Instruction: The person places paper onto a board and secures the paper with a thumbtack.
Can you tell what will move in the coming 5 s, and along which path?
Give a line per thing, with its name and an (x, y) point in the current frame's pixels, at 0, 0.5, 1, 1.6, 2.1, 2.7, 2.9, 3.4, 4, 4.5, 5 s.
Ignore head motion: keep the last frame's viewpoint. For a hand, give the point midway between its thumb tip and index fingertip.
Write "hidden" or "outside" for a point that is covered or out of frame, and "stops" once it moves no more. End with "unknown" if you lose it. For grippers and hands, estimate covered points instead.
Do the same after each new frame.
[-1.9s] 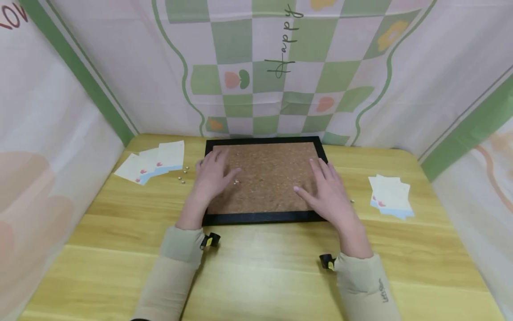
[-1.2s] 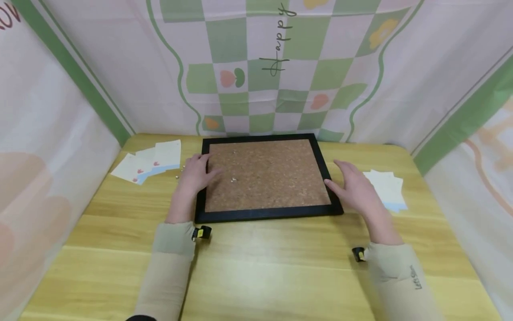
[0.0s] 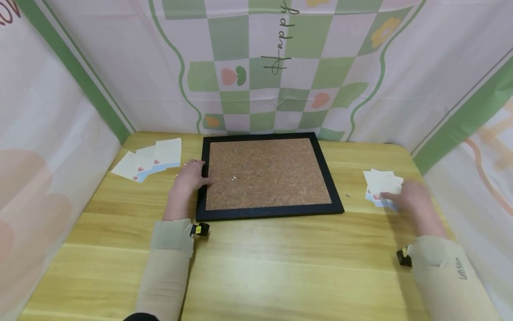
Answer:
white note paper with pink heart and blue edge: (384, 188) (383, 188) (382, 187) (382, 187) (382, 186) (379, 183) (378, 183) (379, 181) (378, 180) (377, 172) (348, 170)
right hand: (402, 194) (401, 192) (401, 195) (398, 190) (400, 188) (398, 186) (398, 186) (403, 181) (405, 175) (403, 168) (371, 167)

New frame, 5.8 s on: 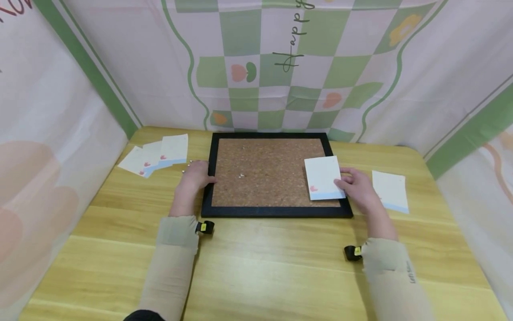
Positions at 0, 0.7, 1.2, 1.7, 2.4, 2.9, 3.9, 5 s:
white note paper with pink heart and blue edge: (325, 178) (323, 185) (322, 185) (318, 185) stops
left hand: (224, 173) (224, 174) (224, 173) (223, 171) (224, 172) (223, 169) (203, 151) (200, 175)
right hand: (346, 174) (344, 178) (339, 183) (338, 187) (338, 188) stops

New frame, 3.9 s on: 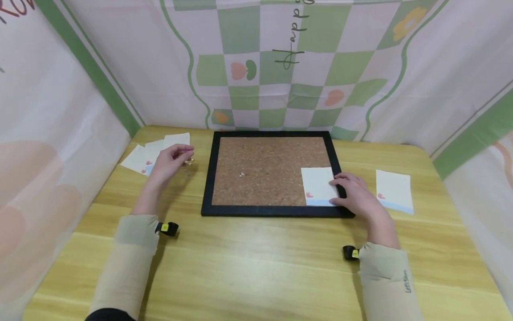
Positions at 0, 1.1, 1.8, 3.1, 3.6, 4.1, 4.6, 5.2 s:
small metal thumbtack: hidden hidden hidden hidden (200, 172) (205, 169) (209, 166) (216, 175)
left hand: (203, 150) (201, 174) (200, 173) (202, 177) (210, 171) (215, 170) (219, 168) (226, 176)

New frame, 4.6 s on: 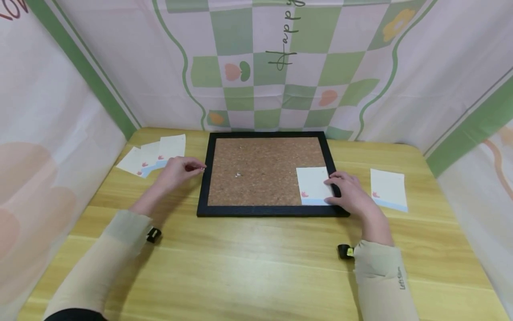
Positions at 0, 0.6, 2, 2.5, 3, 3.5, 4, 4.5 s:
small metal thumbtack: (204, 167) (212, 175) (250, 171) (268, 170) (290, 169) (301, 169) (307, 169) (313, 171)
left hand: (215, 168) (221, 176) (261, 172) (279, 171) (300, 169) (311, 171) (316, 168) (322, 170)

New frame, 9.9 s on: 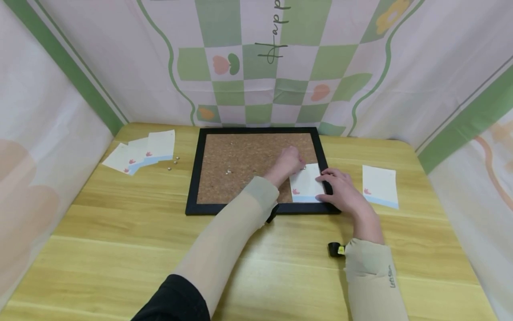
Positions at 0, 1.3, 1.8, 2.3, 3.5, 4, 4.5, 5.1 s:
left hand: (313, 164) (311, 162) (311, 163) (311, 164) (310, 161) (301, 163) (291, 162) (263, 148)

